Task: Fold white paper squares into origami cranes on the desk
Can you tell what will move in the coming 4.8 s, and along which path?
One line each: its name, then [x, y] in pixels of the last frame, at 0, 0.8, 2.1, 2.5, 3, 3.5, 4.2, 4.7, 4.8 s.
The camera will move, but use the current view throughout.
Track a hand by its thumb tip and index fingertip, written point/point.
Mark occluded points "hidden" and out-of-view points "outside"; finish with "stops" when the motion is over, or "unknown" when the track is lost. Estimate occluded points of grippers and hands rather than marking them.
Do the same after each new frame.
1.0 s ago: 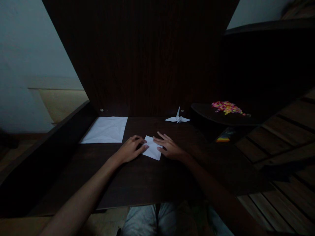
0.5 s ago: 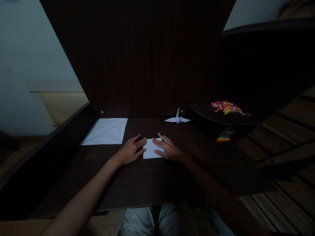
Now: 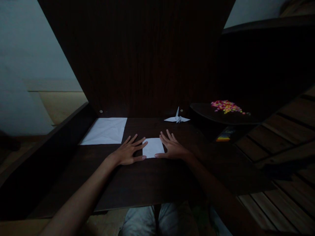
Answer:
left hand: [145, 158]/[149, 143] [148, 154]/[153, 147] [144, 146]/[140, 144] [147, 150]/[143, 143] [146, 150]/[150, 144] [146, 160]/[153, 152] [147, 154]/[148, 153] [146, 153]/[148, 155] [147, 155]/[149, 156]
right hand: [157, 156]/[159, 135] [159, 143]/[158, 136] [156, 153]/[153, 149] [156, 153]/[158, 151] [159, 147]/[155, 138] [157, 149]/[154, 149] [158, 161]/[153, 142] [157, 147]/[154, 143] [157, 146]/[155, 141]

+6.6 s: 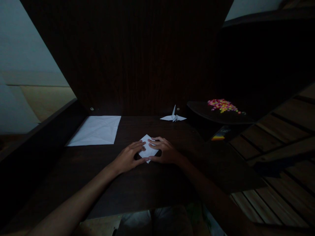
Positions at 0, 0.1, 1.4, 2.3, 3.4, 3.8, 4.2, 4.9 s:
partly folded white origami paper: [148, 149] [148, 149] [148, 148] [148, 149] [147, 149] [148, 147] [146, 148] [141, 142]
left hand: [148, 160]/[147, 151] [148, 160]/[146, 152] [145, 155]/[147, 151] [145, 154]/[148, 144] [143, 154]/[149, 147] [147, 159]/[149, 147] [148, 164]/[148, 142] [138, 141]/[140, 140]
right hand: [150, 160]/[147, 145] [150, 160]/[147, 145] [147, 161]/[146, 145] [146, 158]/[144, 143] [151, 145]/[150, 140] [158, 146]/[151, 141] [157, 144]/[152, 141] [158, 135]/[155, 136]

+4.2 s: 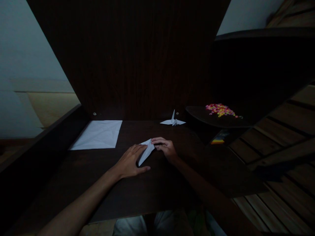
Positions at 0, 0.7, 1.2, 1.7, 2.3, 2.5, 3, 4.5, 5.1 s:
partly folded white origami paper: [146, 151] [142, 146] [147, 159] [148, 161] [143, 143] [143, 145] [145, 147] [147, 152] [147, 153]
left hand: [148, 168]/[148, 146] [139, 145]/[140, 144] [145, 157]/[147, 157] [144, 153]/[147, 156] [139, 144]/[138, 142] [140, 146]/[137, 136] [143, 150]/[147, 149] [145, 158]/[150, 151] [144, 166]/[148, 151]
right hand: [157, 148]/[152, 145] [158, 139]/[155, 139] [151, 152]/[146, 146] [153, 151]/[148, 153] [154, 156]/[149, 135] [153, 156]/[147, 148] [153, 149]/[151, 147] [150, 150]/[149, 146] [149, 164]/[146, 149]

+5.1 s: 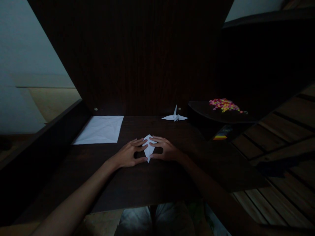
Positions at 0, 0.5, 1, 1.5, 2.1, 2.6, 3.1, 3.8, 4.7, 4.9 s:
left hand: [146, 161]/[150, 146] [148, 160]/[150, 146] [148, 158]/[150, 146] [146, 155]/[150, 147] [146, 153]/[148, 147] stops
right hand: [151, 159]/[148, 144] [150, 158]/[146, 143] [150, 158]/[146, 143] [151, 156]/[146, 144] [150, 155]/[147, 149] [150, 152]/[146, 145] [150, 150]/[145, 144] [147, 151]/[145, 142] [149, 149]/[147, 147] [149, 149]/[147, 148]

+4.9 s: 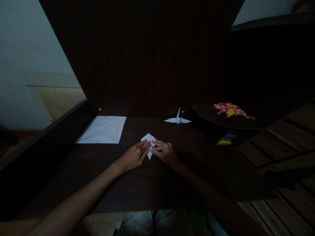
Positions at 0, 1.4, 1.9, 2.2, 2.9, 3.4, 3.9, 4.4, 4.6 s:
partly folded white origami paper: [149, 145] [149, 145] [149, 145] [149, 145] [151, 151] [153, 154] [149, 154] stops
left hand: [148, 153]/[153, 146] [148, 152]/[153, 142] [147, 153]/[149, 144] [147, 153]/[149, 144] [146, 149]/[146, 140] [148, 149]/[146, 142] [147, 147]/[148, 143] [146, 147]/[148, 141] [149, 149]/[149, 140]
right hand: [151, 151]/[148, 150] [146, 162]/[148, 149] [149, 156]/[148, 149] [151, 154]/[147, 148] [153, 149]/[153, 141] [153, 147]/[154, 140] [155, 145]/[154, 145] [153, 148]/[153, 142] [153, 148]/[153, 141]

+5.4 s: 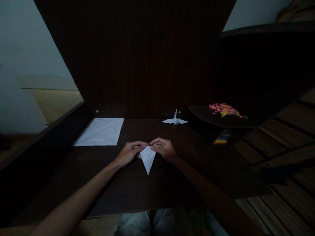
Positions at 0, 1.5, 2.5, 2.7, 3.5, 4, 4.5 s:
partly folded white origami paper: [148, 157] [147, 151] [150, 161] [150, 162] [149, 155] [147, 154] [147, 152]
left hand: [147, 147]/[149, 145] [146, 148]/[146, 139] [149, 151]/[148, 157] [149, 152]/[150, 158] [147, 146]/[148, 146] [146, 147]/[146, 141] [145, 144]/[146, 142]
right hand: [151, 148]/[150, 145] [151, 148]/[150, 141] [149, 150]/[150, 151] [149, 151]/[150, 152] [152, 145]/[153, 145] [151, 148]/[152, 142] [152, 144]/[152, 140]

